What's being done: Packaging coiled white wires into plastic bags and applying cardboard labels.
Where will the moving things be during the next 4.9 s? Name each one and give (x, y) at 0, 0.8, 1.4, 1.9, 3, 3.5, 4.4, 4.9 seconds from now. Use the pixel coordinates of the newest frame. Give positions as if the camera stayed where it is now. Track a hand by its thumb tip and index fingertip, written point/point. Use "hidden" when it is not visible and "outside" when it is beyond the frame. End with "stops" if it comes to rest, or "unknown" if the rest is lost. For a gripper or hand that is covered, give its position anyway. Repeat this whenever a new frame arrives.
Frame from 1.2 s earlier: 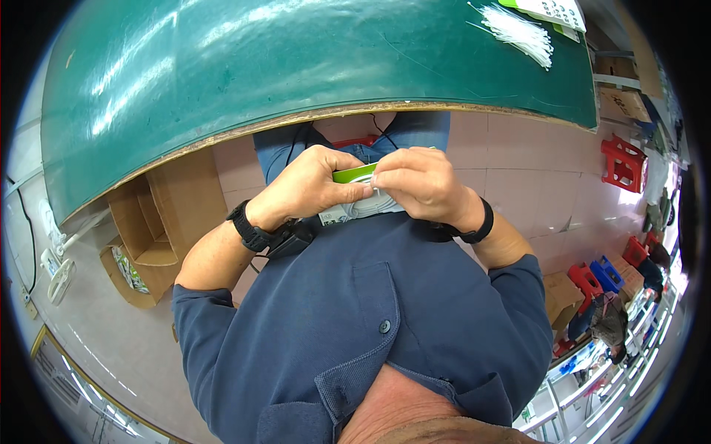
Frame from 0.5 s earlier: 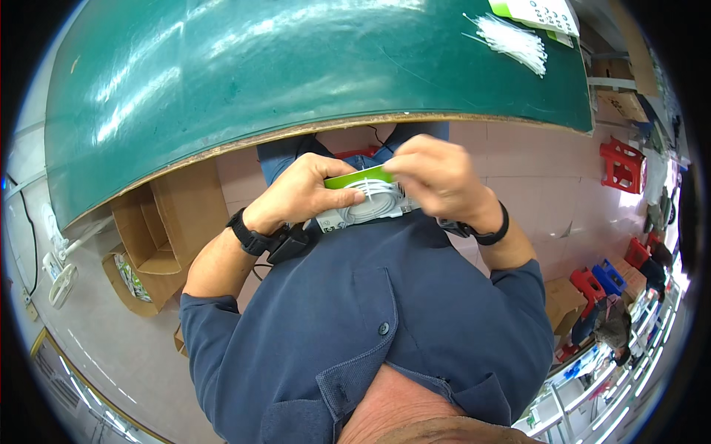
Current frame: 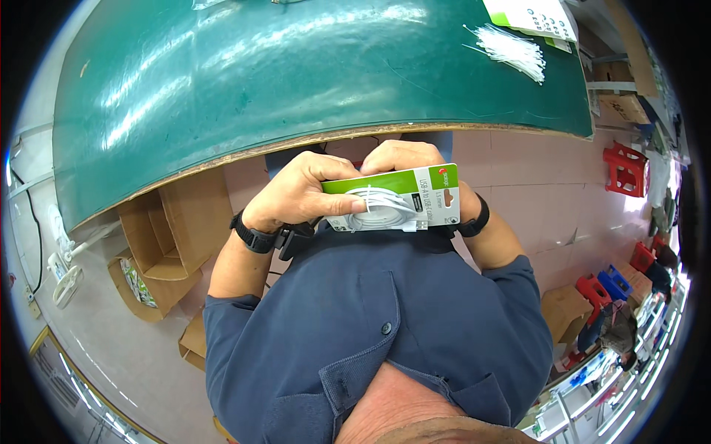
green and white cardboard label: (393, 198) (397, 193) (386, 166) (385, 167) (386, 176) stops
coiled white cable: (375, 209) (381, 200) (367, 177) (368, 179) (372, 191) stops
white zip tie: (368, 199) hidden hidden (381, 164) (373, 168) (373, 170) (377, 169) (379, 170)
left hand: (364, 215)/(365, 195) (373, 201)/(370, 177) (357, 177)/(360, 154) (363, 175)/(365, 155) (368, 189)/(369, 172) stops
right hand: (377, 191)/(370, 173) (384, 190)/(379, 174) (432, 140)/(435, 123) (388, 169)/(391, 161) (391, 179)/(390, 171) (394, 182)/(391, 173) (399, 179)/(394, 173) (400, 177)/(399, 170)

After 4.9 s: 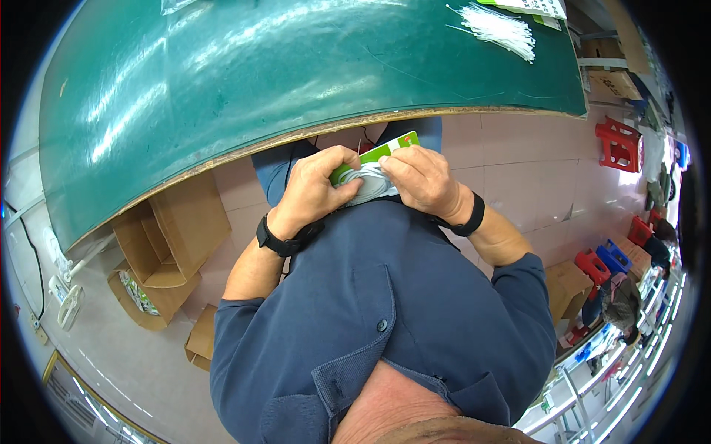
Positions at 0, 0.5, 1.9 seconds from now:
white zip tie: (367, 162) (367, 163) (376, 150)
left hand: (358, 184)/(354, 168) (359, 179)/(356, 168) (347, 170)/(341, 155)
right hand: (389, 168)/(387, 161) (388, 164)/(388, 155) (394, 156)/(396, 145)

